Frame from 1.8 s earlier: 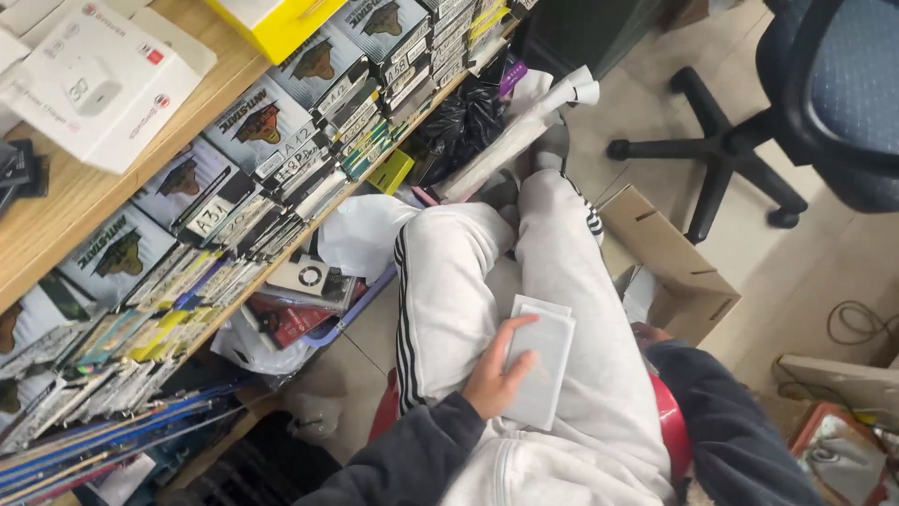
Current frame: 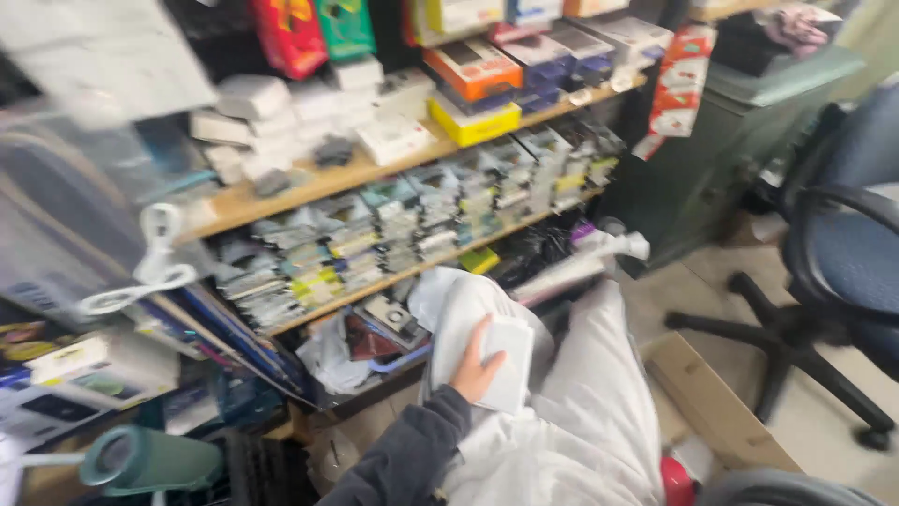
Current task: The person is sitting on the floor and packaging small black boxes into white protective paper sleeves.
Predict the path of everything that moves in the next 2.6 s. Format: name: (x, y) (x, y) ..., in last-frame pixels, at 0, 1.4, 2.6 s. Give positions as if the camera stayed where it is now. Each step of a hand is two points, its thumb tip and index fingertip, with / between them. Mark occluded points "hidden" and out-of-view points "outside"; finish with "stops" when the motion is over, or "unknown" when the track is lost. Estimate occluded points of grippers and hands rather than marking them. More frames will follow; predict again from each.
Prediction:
white paper sleeve: (504, 363) (516, 347) (505, 353)
left hand: (506, 354)/(494, 316) (514, 344)/(502, 337) (504, 343)/(500, 341)
right hand: (618, 250)/(608, 254) (552, 300)/(547, 305) (583, 294)/(575, 296)

